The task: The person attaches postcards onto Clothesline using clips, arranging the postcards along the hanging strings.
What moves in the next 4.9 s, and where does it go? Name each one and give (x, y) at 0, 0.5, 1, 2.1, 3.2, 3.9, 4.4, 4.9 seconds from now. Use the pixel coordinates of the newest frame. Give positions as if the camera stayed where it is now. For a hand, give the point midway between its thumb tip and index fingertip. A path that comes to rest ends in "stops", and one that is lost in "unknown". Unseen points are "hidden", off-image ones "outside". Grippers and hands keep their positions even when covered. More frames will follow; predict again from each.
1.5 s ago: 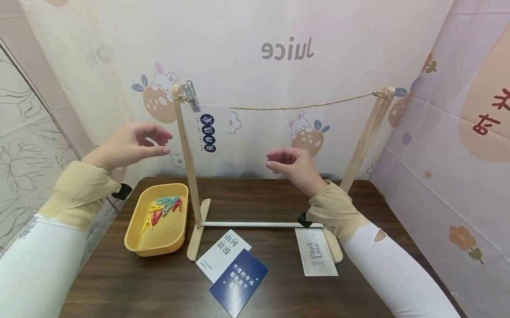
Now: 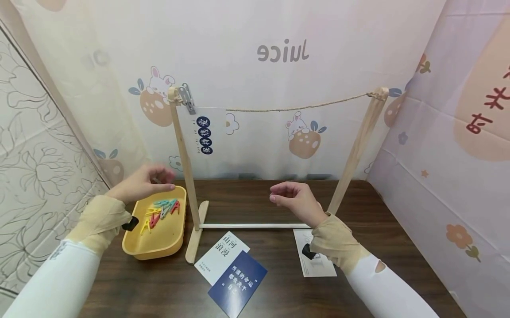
dark blue postcard: (237, 285) (237, 285) (237, 285) (237, 285) (236, 284) (239, 285) (256, 278) (262, 271)
left hand: (181, 185) (183, 193) (184, 200) (177, 208) (170, 207) (173, 210) (169, 218) (173, 218)
right hand: (279, 196) (278, 205) (272, 216) (260, 243) (248, 276) (252, 284) (268, 275) (276, 261)

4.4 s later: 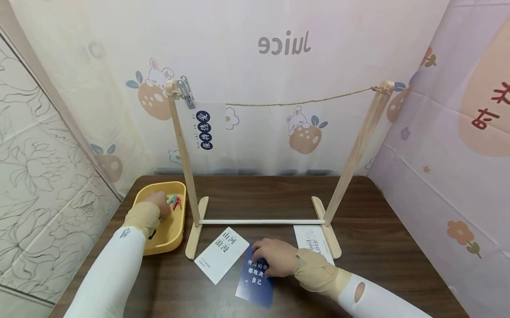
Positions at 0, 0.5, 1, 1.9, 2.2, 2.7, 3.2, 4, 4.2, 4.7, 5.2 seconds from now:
dark blue postcard: (257, 276) (263, 268) (263, 268) (265, 265) (264, 261) (265, 253) (265, 243) (270, 228) (269, 225) (268, 219) (266, 215)
silver metal clip: hidden hidden hidden (156, 199) (157, 195) (160, 189) (159, 187) (160, 178) (160, 177) (159, 170) (158, 165)
left hand: (169, 215) (172, 215) (170, 212) (164, 199) (166, 194) (170, 192) (169, 190) (170, 180) (169, 178) (169, 168) (168, 164)
right hand: (269, 272) (276, 258) (276, 260) (277, 257) (276, 251) (279, 242) (281, 238) (281, 225) (281, 222) (281, 218) (280, 213)

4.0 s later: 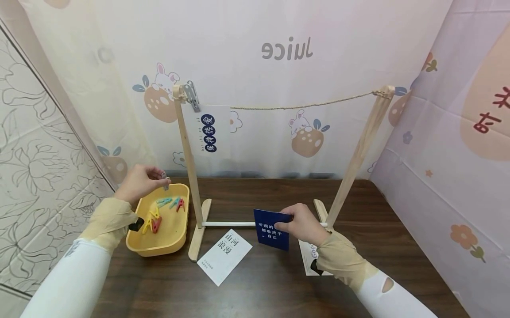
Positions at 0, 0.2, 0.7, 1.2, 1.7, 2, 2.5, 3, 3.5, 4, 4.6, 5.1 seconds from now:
dark blue postcard: (273, 230) (271, 227) (271, 221) (269, 216) (268, 211) (267, 209) (264, 203) (263, 197) (262, 191) (262, 184) (259, 177) (257, 170)
silver metal clip: (164, 180) (164, 179) (164, 172) (163, 167) (161, 162) (162, 159) (165, 156) (168, 153) (172, 149) (181, 143) (191, 135) (198, 127)
left hand: (174, 182) (173, 180) (173, 170) (173, 166) (170, 162) (170, 160) (172, 156) (175, 153) (178, 149) (187, 144) (197, 135) (204, 127)
right hand: (283, 227) (283, 225) (284, 220) (282, 215) (281, 209) (280, 207) (277, 202) (276, 195) (275, 187) (273, 180) (271, 173) (268, 165)

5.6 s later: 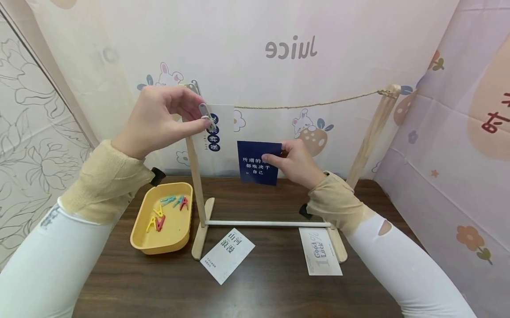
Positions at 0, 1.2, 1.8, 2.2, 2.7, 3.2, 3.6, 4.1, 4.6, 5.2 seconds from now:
dark blue postcard: (259, 163) (255, 148) (256, 140) stops
silver metal clip: (207, 117) (222, 100) (233, 95) (240, 94) (244, 97) (248, 98) (248, 100) stops
left hand: (213, 116) (230, 98) (240, 91) (246, 89) (252, 89) (257, 90) (256, 92) (257, 94) (257, 94) (248, 91)
right hand: (271, 158) (267, 142) (268, 132) (268, 126) (266, 123) (268, 121) (267, 122) (268, 122) (270, 124) (280, 131)

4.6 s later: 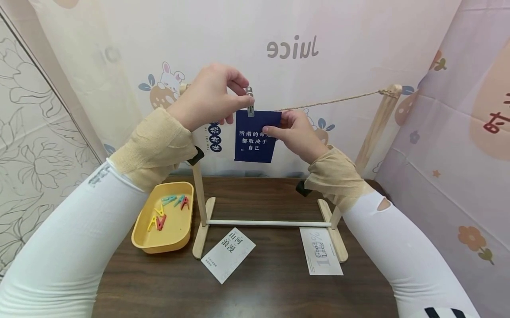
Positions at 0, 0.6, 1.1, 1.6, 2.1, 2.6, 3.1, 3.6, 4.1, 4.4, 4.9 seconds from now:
left hand: (258, 94) (250, 91) (240, 99) (232, 114) (227, 132) (224, 145) (219, 156) (211, 164) (205, 171) (201, 175) (196, 183)
right hand: (271, 124) (281, 131) (286, 132) (291, 137) (292, 147) (290, 159) (291, 169) (288, 182) (285, 193) (283, 198) (279, 206)

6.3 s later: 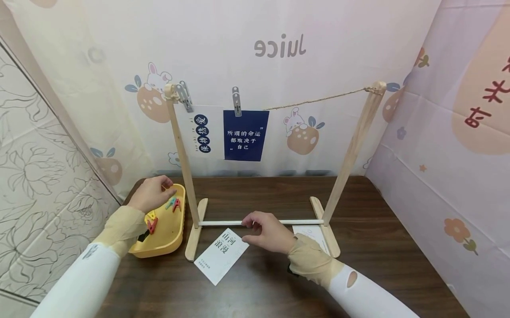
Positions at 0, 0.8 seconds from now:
right hand: (250, 235) (242, 243)

